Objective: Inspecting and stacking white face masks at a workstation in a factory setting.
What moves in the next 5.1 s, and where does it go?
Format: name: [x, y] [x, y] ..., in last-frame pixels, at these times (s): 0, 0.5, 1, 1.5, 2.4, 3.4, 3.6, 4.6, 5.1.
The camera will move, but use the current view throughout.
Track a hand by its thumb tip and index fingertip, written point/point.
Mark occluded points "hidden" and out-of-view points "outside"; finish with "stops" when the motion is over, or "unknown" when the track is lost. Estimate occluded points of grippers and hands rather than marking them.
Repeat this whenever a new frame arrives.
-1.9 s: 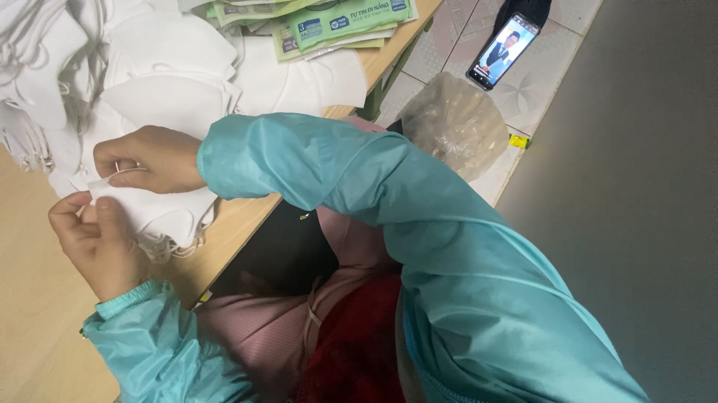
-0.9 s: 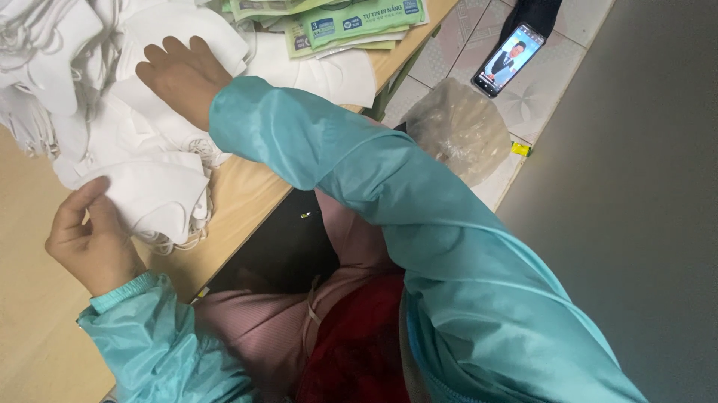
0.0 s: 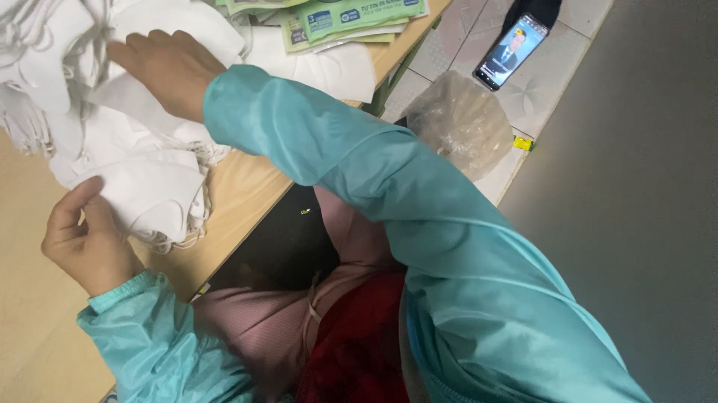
stack of white face masks: [148, 199] [139, 195] [166, 229] [137, 201] [139, 198] [140, 198] [142, 197] [142, 225] [156, 204]
white face mask: [137, 101] [141, 102] [136, 206] [114, 204] [118, 201] [118, 202] [120, 200] hidden hidden
white face mask: hidden hidden hidden [172, 100] [174, 108] [178, 105] [139, 104] [145, 189] [151, 192]
left hand: [96, 200]/[98, 183] [70, 200]/[62, 184] [104, 184]/[115, 179] [89, 198]/[49, 186] [90, 197]/[90, 185] [92, 197]/[90, 185] [92, 197]/[90, 185] [63, 193]/[88, 185] [113, 186]/[115, 180]
right hand: [172, 72]/[117, 61] [126, 46]/[126, 37] [126, 160]/[125, 161] [193, 97]/[169, 68] [169, 81]/[167, 75] [169, 71]/[163, 68] [120, 62]/[119, 59] [109, 145]/[109, 141] [132, 144]/[128, 141]

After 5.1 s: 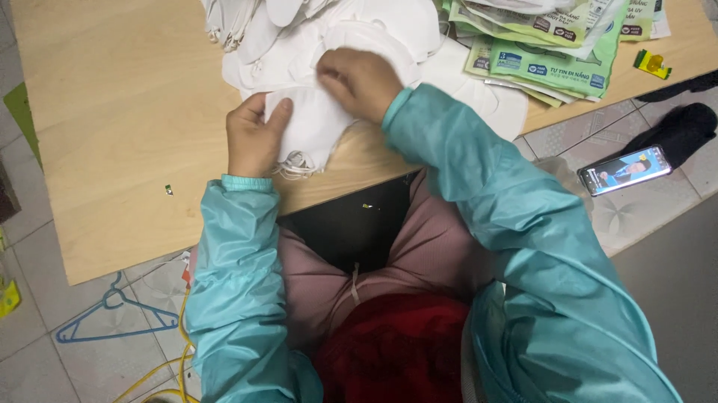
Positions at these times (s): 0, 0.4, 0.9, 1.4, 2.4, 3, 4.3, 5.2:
stack of white face masks: [305, 132] [304, 124] [310, 119] [306, 127] [303, 118] [305, 124] [310, 142] [309, 116]
white face mask: hidden [349, 61] [349, 59] [355, 61] [307, 108] [307, 116] hidden hidden
white face mask: hidden hidden hidden hidden [353, 57] [356, 60] [312, 100] [310, 105]
left hand: [289, 100]/[290, 97] [278, 99]/[276, 86] [274, 105]/[285, 88] [275, 95]/[284, 91] [267, 91]/[261, 99] [272, 97]/[271, 101] [268, 88]/[270, 97] [271, 87]/[268, 103]
right hand: [321, 78]/[318, 73] [364, 74]/[368, 41] [375, 49]/[361, 32] [358, 21]/[359, 18] [365, 48]/[369, 23] [375, 53]/[375, 27] [329, 64]/[329, 65] [358, 55]/[363, 36]

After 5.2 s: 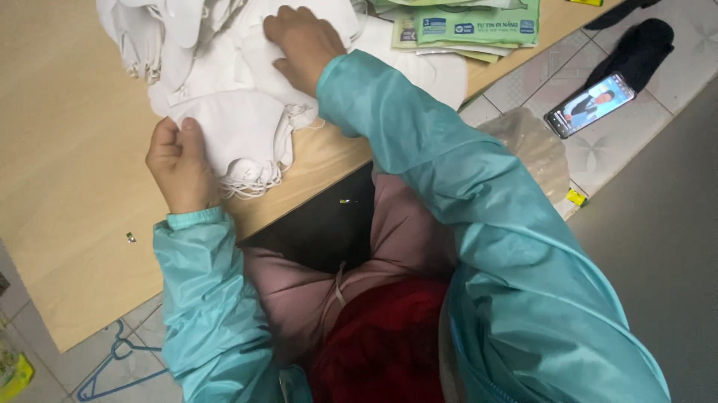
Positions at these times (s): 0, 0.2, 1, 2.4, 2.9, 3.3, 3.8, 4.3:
stack of white face masks: [238, 140] [239, 138] [243, 141] [252, 144] [253, 146] [253, 161] [250, 143] [250, 143]
white face mask: [271, 67] [274, 65] [240, 42] [251, 136] hidden hidden hidden hidden
white face mask: hidden hidden hidden [282, 69] [241, 50] [243, 119] [248, 131] [248, 132]
white face mask: hidden hidden hidden hidden hidden hidden [268, 59] [284, 62]
left hand: [187, 121]/[189, 139] [189, 120]/[196, 129] [196, 125]/[168, 99] [216, 129]/[222, 118] [211, 125]/[216, 113] [184, 111]/[216, 121] [209, 121]/[215, 117] [210, 123]/[215, 116]
right hand: [278, 61]/[277, 41] [301, 62]/[286, 42] [268, 1]/outside [309, 43]/[295, 38] [259, 11]/[258, 7] [246, 87]/[249, 81] [273, 65]/[274, 51] [304, 47]/[293, 38]

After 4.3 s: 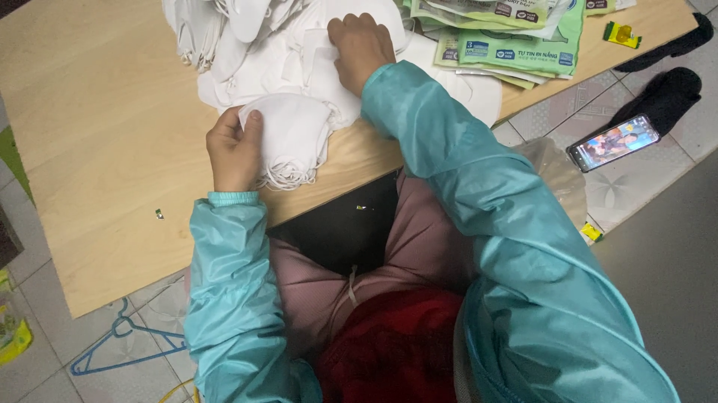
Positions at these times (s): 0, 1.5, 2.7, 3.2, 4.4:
stack of white face masks: [288, 137] [332, 125] [356, 134] [332, 136] [312, 143]
white face mask: [328, 67] [288, 124] [291, 133] hidden hidden
white face mask: hidden hidden [319, 65] [297, 87] [207, 109]
left hand: [256, 113]/[260, 108] [259, 111]/[256, 100] [254, 122]/[263, 110] [222, 95]/[259, 108] [160, 117]/[171, 134]
right hand: [348, 56]/[339, 46] [293, 74]/[294, 68] [326, 36]/[323, 15] [300, 48]/[305, 45] [285, 163]/[276, 91]

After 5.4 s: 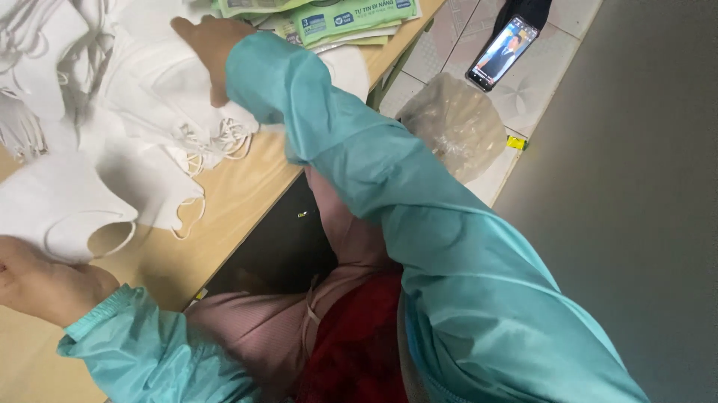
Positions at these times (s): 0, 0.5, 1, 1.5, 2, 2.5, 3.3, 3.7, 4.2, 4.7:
stack of white face masks: [185, 95] [115, 124] outside stops
white face mask: [58, 204] [96, 197] [42, 211] [18, 218] [10, 228] hidden hidden hidden hidden hidden
white face mask: [151, 185] [151, 185] [151, 185] [142, 205] [151, 215] [115, 207] [117, 203] [103, 211] [110, 210] [101, 211]
left hand: [6, 234]/[18, 245] [35, 218]/[48, 238] outside outside outside [44, 217]/[67, 200] [62, 213]/[65, 194] [68, 211]/[71, 194] stops
right hand: [223, 107]/[173, 18] [161, 70]/[159, 64] [162, 114]/[152, 103] [170, 180]/[130, 174] [156, 191]/[150, 189] [134, 175]/[133, 170] [144, 147]/[134, 143] [198, 91]/[179, 66] [203, 88]/[187, 70] [202, 87]/[193, 89]

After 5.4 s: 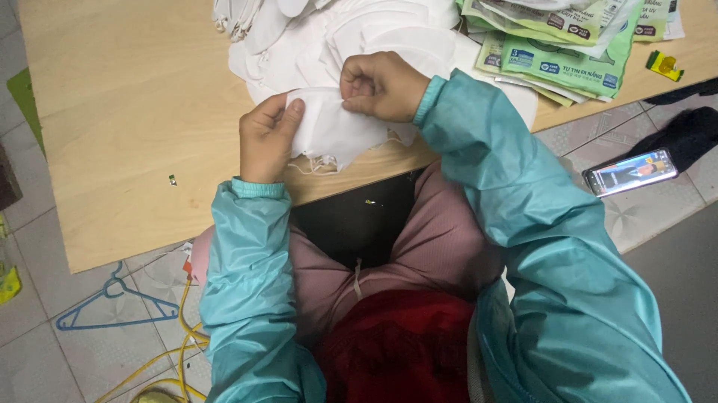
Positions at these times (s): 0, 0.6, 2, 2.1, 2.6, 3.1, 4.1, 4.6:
white face mask: hidden hidden [341, 131] [338, 136] [331, 136] [312, 118] [315, 116] hidden
white face mask: hidden hidden hidden hidden [405, 67] [405, 67] [380, 98] [317, 113]
left hand: [300, 102]/[305, 97] [312, 108]/[322, 102] [305, 107]/[305, 94] [305, 107]/[308, 97] [307, 106]/[317, 98] [283, 99]/[281, 88] [288, 101]/[280, 79] [295, 102]/[293, 89]
right hand: [343, 105]/[347, 99] [326, 104]/[334, 98] [342, 122]/[341, 113] [335, 121]/[337, 111] [322, 113]/[328, 108] [419, 7]/[413, 5] [403, 96]/[389, 88] [331, 139]/[320, 135]

